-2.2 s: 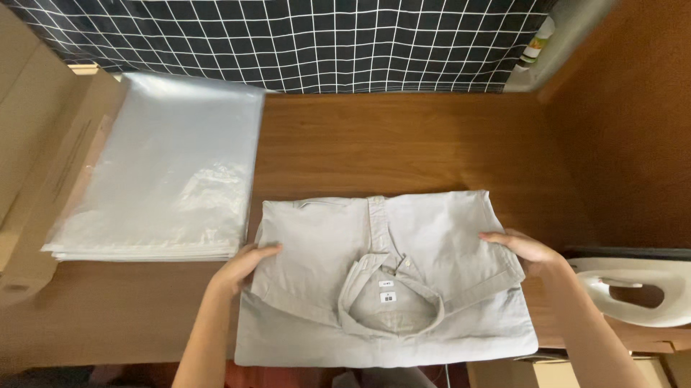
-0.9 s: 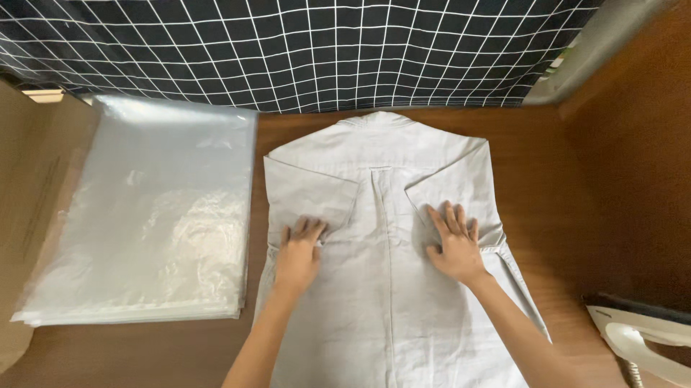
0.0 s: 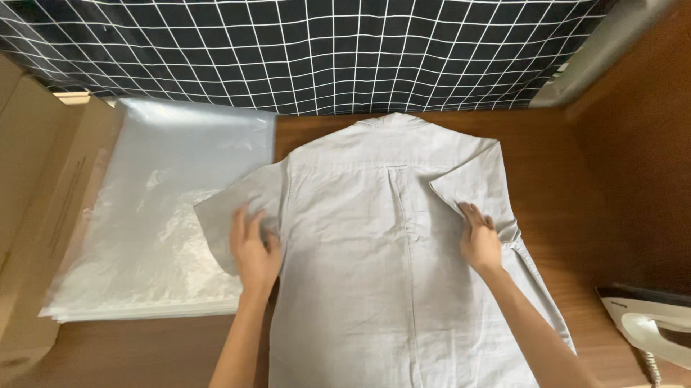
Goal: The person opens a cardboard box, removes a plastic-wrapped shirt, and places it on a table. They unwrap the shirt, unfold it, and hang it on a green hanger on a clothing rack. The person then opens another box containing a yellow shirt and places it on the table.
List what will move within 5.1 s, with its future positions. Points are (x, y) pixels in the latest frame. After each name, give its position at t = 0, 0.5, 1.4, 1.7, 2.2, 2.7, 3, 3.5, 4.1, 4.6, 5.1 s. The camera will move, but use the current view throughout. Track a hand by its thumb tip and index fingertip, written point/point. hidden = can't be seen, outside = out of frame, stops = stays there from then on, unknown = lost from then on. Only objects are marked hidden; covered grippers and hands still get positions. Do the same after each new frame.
light grey short-sleeved shirt: (402, 257) (409, 249) (404, 236) (403, 230) (401, 222) (419, 240) (446, 261) (488, 334) outside outside outside
left hand: (269, 233)/(262, 211) (323, 223)/(314, 199) (341, 212)/(333, 188) (339, 188)/(329, 165) (344, 151)/(328, 140) (375, 161)/(366, 159) (410, 188)/(396, 192) (472, 299)/(471, 283) outside outside outside
right hand: (468, 225)/(460, 205) (593, 198)/(581, 203) (496, 189)/(501, 172) (474, 165)/(478, 148) (442, 153)/(450, 125) (478, 155)/(487, 153) (510, 153)/(507, 156) (550, 172)/(539, 180) (629, 365)/(612, 366) outside outside

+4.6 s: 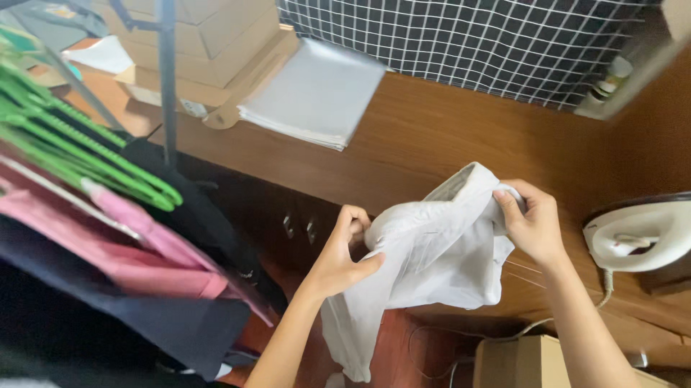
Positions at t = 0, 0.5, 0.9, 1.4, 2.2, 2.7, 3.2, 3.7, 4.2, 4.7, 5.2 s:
light grey short-sleeved shirt: (421, 253) (364, 367) outside outside outside outside outside outside outside outside outside
green plastic hanger: hidden hidden (66, 144) (66, 144) (55, 128) (121, 129) (248, 126) (255, 253) (195, 327) (211, 287) (202, 285)
left hand: (380, 259)/(368, 228) (309, 380)/outside outside outside outside outside/(99, 387) outside outside outside outside outside
right hand: (498, 189)/(490, 185) (409, 256)/(400, 263) (331, 331)/(363, 308) (148, 191)/(142, 186) (104, 143)/(116, 140) (184, 128)/(178, 123) (351, 147)/(350, 146) (334, 187)/(336, 210) (281, 244)/(282, 264) (245, 206)/(234, 217) (234, 224)/(244, 231)

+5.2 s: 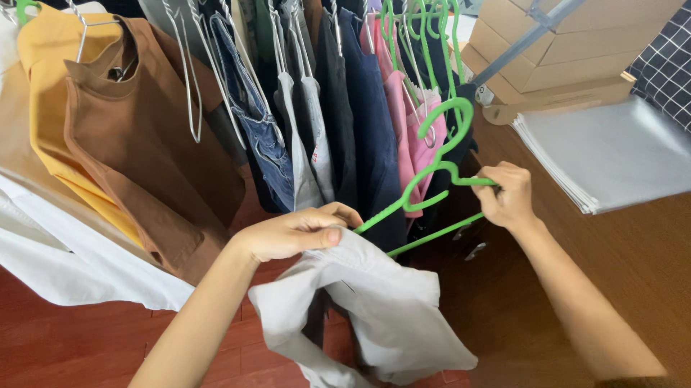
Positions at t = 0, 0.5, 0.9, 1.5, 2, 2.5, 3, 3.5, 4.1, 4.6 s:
light grey short-sleeved shirt: (356, 307) (326, 279) (331, 256) (336, 272) (325, 276) (347, 282) (339, 267) (374, 267) (378, 269) (384, 273)
green plastic hanger: (430, 199) (412, 209) (435, 196) (419, 206) (419, 205) (411, 202) (387, 168) (373, 176) (379, 178) (342, 193)
left hand: (340, 238)/(329, 253) (354, 246)/(358, 179) (279, 223)/(262, 219) (320, 226)/(306, 191) (318, 210)/(311, 220) (353, 202)/(344, 211) (327, 192)/(320, 186) (321, 205)/(313, 201) (335, 208)/(321, 205) (331, 209)/(316, 186)
right hand: (479, 183)/(479, 193) (451, 213)/(455, 229) (471, 208)/(472, 225) (455, 221)/(459, 240) (468, 222)/(475, 238) (467, 217)/(465, 205) (414, 296)/(406, 289) (496, 215)/(573, 193) (551, 202)/(526, 194) (518, 208)/(494, 206)

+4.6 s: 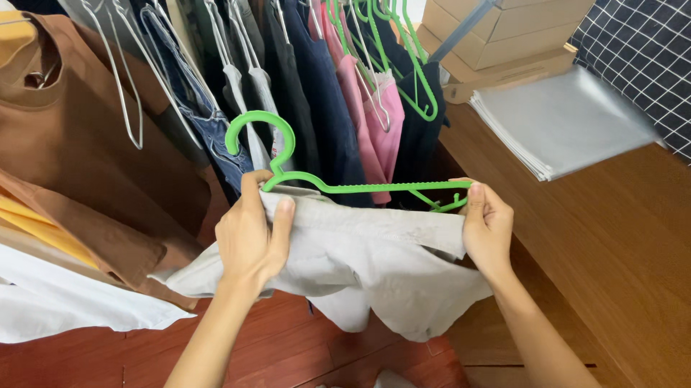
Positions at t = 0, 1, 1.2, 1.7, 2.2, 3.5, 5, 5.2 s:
light grey short-sleeved shirt: (351, 264) (361, 283) (362, 277) (320, 273) (363, 256) (338, 259) (217, 361) (126, 356)
green plastic hanger: (297, 189) (327, 215) (327, 201) (347, 205) (400, 184) (347, 177) (165, 207) (105, 192)
left hand: (288, 206)/(271, 184) (321, 199)/(294, 219) (323, 187)/(295, 212) (341, 194)/(310, 217) (289, 226)/(278, 225) (278, 222)/(261, 226) (195, 261)/(186, 237) (134, 243)/(143, 219)
right hand: (475, 184)/(453, 185) (485, 159)/(451, 169) (426, 166)/(415, 165) (412, 237)/(410, 225) (464, 213)/(460, 208) (466, 215)/(478, 221) (226, 303)/(244, 311) (138, 299)/(161, 302)

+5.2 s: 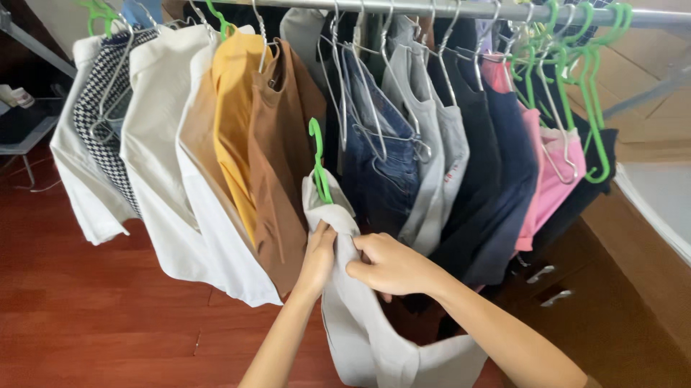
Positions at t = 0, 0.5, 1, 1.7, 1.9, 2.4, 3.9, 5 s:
light grey short-sleeved shirt: (362, 307) (287, 201) (287, 177) (277, 135) (287, 137) (307, 147) hidden hidden
green plastic hanger: (321, 178) (304, 54) (293, 33) (296, 40) (296, 40) (296, 40) hidden hidden
left hand: (332, 223)/(332, 206) (290, 151)/(287, 125) (272, 125)/(277, 105) (296, 187)/(298, 165) (293, 203)/(305, 195) (369, 199)/(379, 213) outside outside
right hand: (348, 267)/(359, 276) (310, 125)/(315, 137) (287, 97)/(300, 110) (292, 160)/(305, 139) (317, 203)/(316, 202) (416, 243)/(404, 233) outside outside

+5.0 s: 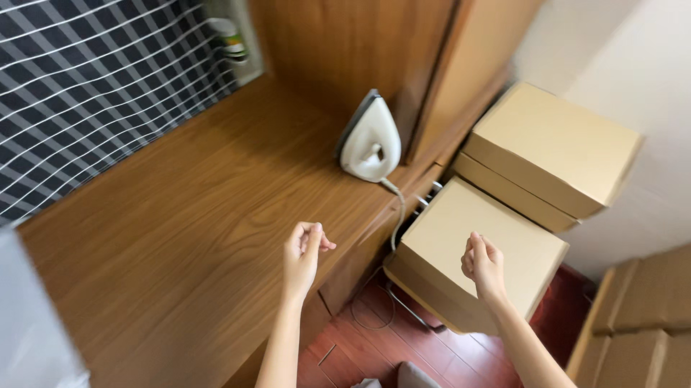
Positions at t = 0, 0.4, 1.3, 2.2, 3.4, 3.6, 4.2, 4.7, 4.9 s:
flat cardboard box: (480, 248) (480, 248) (480, 248) (485, 247) (513, 244) (533, 244) (574, 264) (553, 285) (504, 299)
left hand: (318, 227)/(322, 237) (406, 216)/(401, 218) (432, 216)/(429, 211) (404, 241)/(393, 242) (432, 237)/(423, 238) (442, 236)/(431, 237) (464, 279)/(449, 275) (450, 360)/(428, 352) outside
right hand: (474, 234)/(467, 251) (554, 268)/(549, 271) (554, 302)/(553, 294) (530, 289)/(531, 304) (573, 320)/(561, 317) (601, 334)/(588, 328) (681, 371)/(664, 362) (690, 360)/(655, 342) (630, 347)/(603, 331)

